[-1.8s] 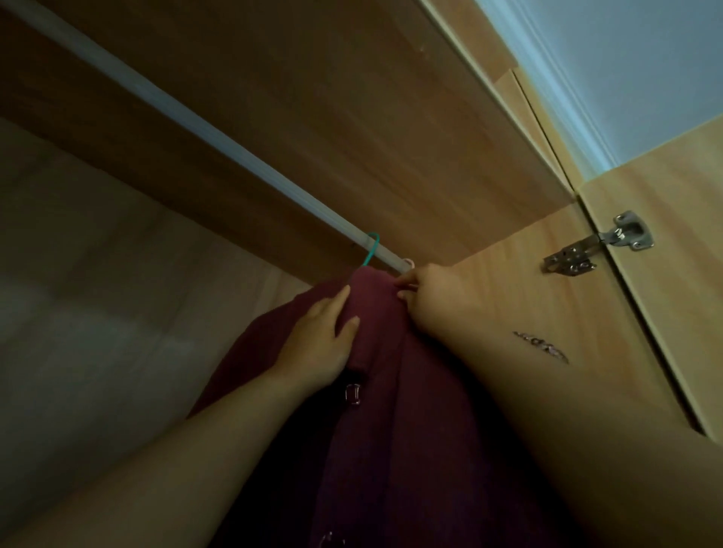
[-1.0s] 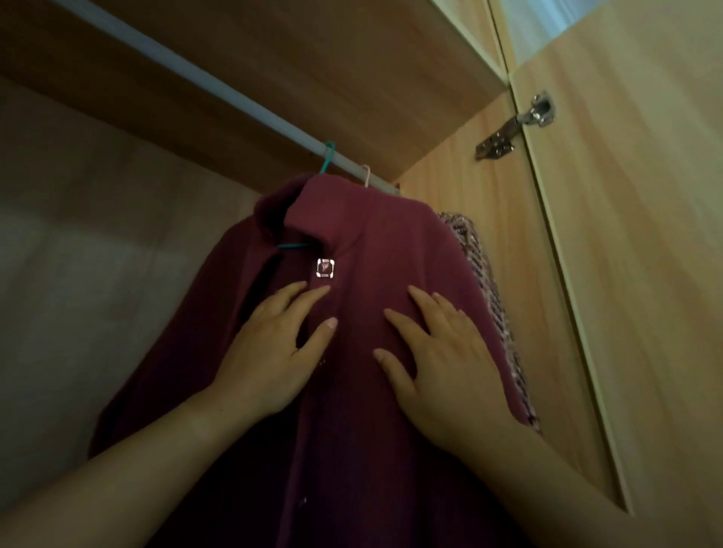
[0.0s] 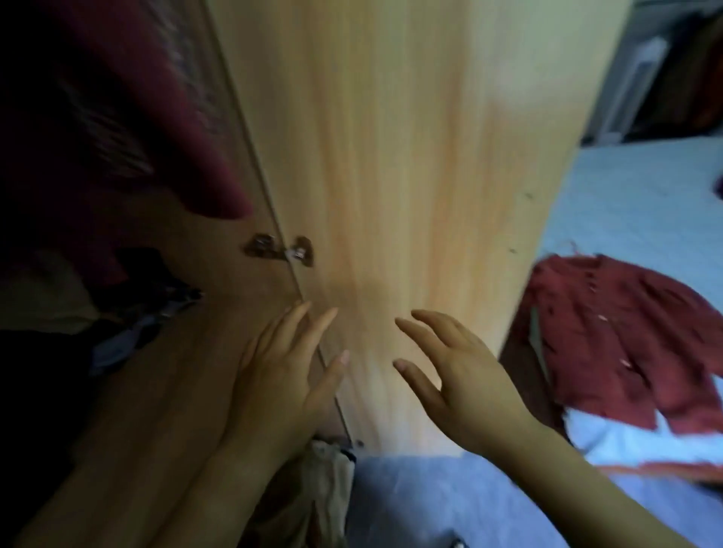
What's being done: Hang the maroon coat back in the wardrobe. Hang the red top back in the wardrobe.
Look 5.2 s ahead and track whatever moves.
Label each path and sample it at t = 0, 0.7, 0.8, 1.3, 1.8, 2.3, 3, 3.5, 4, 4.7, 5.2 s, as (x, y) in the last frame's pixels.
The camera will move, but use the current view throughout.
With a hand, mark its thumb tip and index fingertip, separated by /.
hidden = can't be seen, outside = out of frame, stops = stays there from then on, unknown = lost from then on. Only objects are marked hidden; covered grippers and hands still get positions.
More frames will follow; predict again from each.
red top with black dashes on hanger: (621, 339) (621, 339) (621, 339) (621, 339) (621, 339) (593, 326) (611, 298) (685, 300) outside (652, 413) (272, 227)
left hand: (346, 350)/(336, 309) outside outside outside/(719, 275) (635, 241)/(618, 241) (561, 243)/(550, 246) (589, 229)/(581, 230) (684, 223)/(664, 224) outside (672, 368)/(653, 374) unknown
right hand: (396, 357)/(397, 323) outside outside outside (705, 241)/(692, 241) (625, 250)/(620, 247) (647, 223)/(637, 224) outside outside (715, 237)/(674, 227) outside

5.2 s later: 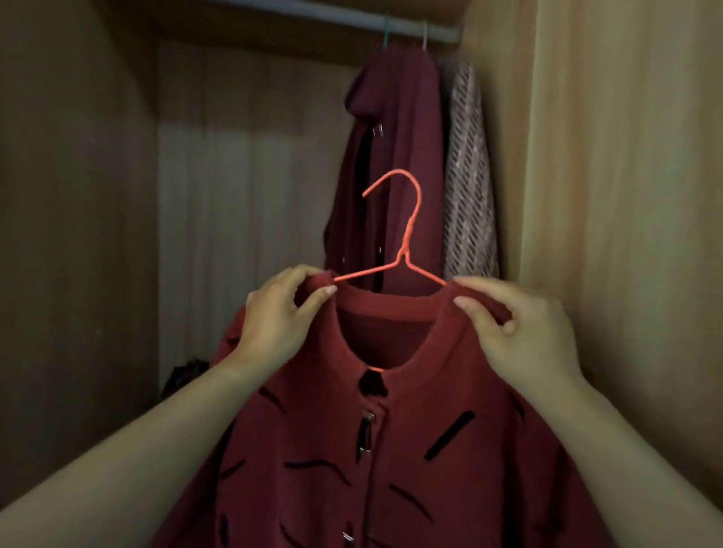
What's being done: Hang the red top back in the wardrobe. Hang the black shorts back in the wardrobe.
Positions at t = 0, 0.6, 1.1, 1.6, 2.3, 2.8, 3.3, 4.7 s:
red top with black dashes on hanger: (378, 441) (379, 228) (352, 173) (349, 149) (350, 181) (354, 309) stops
left hand: (333, 285)/(330, 282) (332, 148)/(329, 148) (322, 106)/(319, 101) (342, 120)/(339, 104) (333, 161)/(335, 144) (343, 257)/(348, 236) (342, 401)/(360, 378) unknown
right hand: (457, 300)/(452, 277) (409, 145)/(406, 135) (392, 82)/(390, 76) (387, 49)/(387, 44) (362, 134)/(369, 105) (367, 252)/(380, 234) (364, 421)/(389, 404) unknown

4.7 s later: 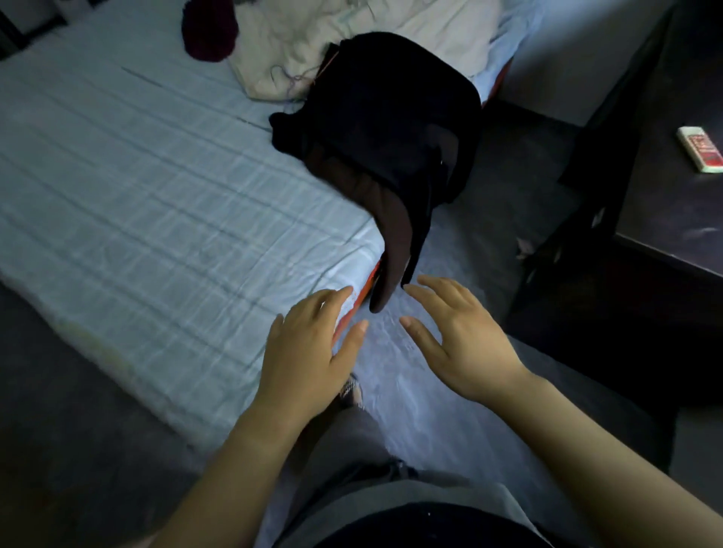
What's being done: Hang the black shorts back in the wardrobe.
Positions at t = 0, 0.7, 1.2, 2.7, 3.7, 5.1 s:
black shorts on orange hanger: (390, 113) (390, 113) (390, 113) (407, 96) outside hidden
left hand: (363, 319)/(350, 292) (313, 64)/(303, 66) (324, 85)/(316, 93) (367, 108)/(374, 107) unknown
right hand: (405, 317)/(407, 290) (350, 58)/(351, 55) (350, 48)/(341, 48) (367, 20)/(362, 32) unknown

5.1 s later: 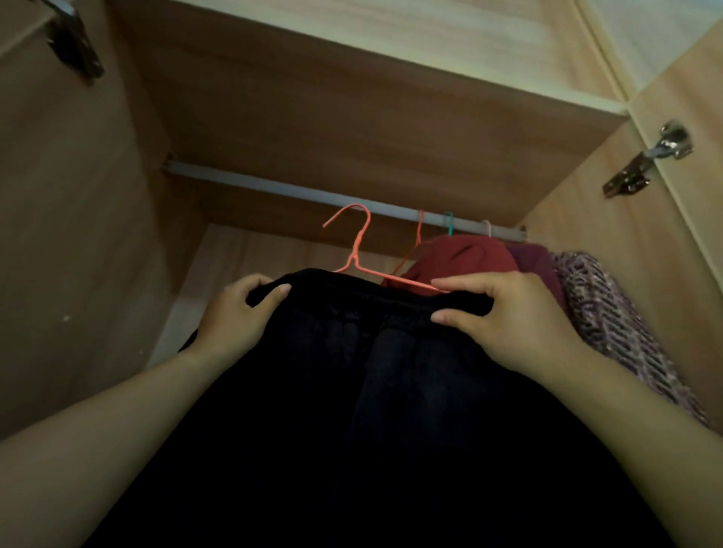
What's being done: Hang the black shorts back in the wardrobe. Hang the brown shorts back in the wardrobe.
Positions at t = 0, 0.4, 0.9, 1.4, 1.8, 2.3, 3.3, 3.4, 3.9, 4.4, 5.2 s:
black shorts on orange hanger: (373, 418) (410, 366) (456, 331) (431, 362) (417, 404) stops
left hand: (286, 283)/(286, 299) (314, 265)/(314, 273) (338, 256)/(343, 245) (350, 288)/(350, 275) (349, 339)/(349, 313) outside/(344, 524) unknown
right hand: (431, 316)/(430, 281) (421, 258)/(420, 253) (437, 206)/(437, 206) (393, 247)/(398, 239) (367, 357)/(388, 334) outside unknown

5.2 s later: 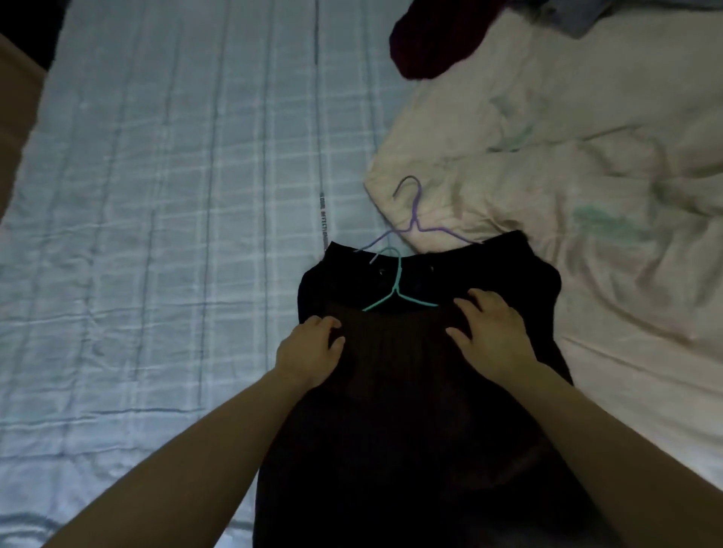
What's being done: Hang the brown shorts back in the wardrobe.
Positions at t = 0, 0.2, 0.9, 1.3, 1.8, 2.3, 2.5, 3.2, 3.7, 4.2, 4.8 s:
brown shorts on teal hanger: (407, 418) (407, 418) (401, 424) outside outside outside outside hidden hidden hidden hidden
left hand: (341, 334)/(336, 320) (351, 320)/(341, 298) (317, 330)/(309, 332) (107, 523)/(114, 517) outside unknown
right hand: (450, 333)/(460, 304) (455, 331)/(466, 299) (452, 336)/(450, 321) (347, 472)/(339, 447) outside unknown

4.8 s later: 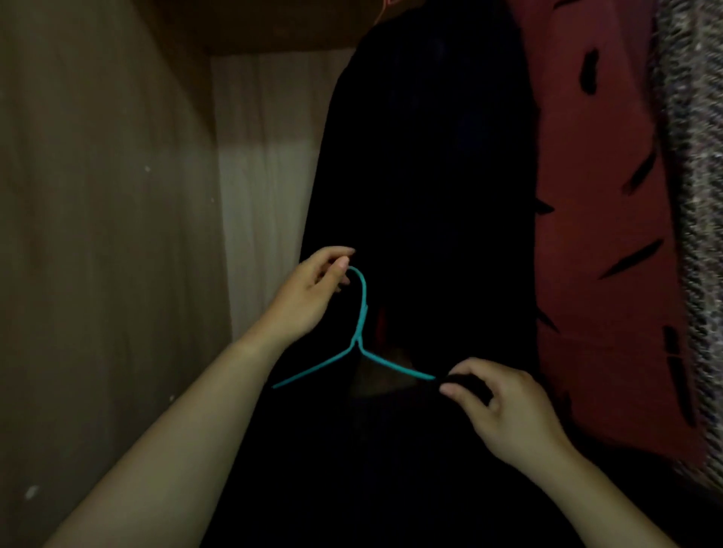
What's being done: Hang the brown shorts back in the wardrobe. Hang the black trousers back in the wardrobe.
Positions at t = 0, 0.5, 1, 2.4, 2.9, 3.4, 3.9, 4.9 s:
brown shorts on teal hanger: (378, 475) (350, 333) (357, 197) (349, 146) (355, 228) (355, 228) hidden hidden
left hand: (347, 260)/(359, 255) (267, 248)/(268, 247) (301, 111)/(299, 117) (319, 126)/(322, 102) (383, 277)/(387, 239) outside unknown
right hand: (440, 391)/(445, 389) (402, 221)/(404, 219) (418, 103)/(411, 83) (365, 66)/(365, 27) (420, 281)/(438, 255) outside unknown

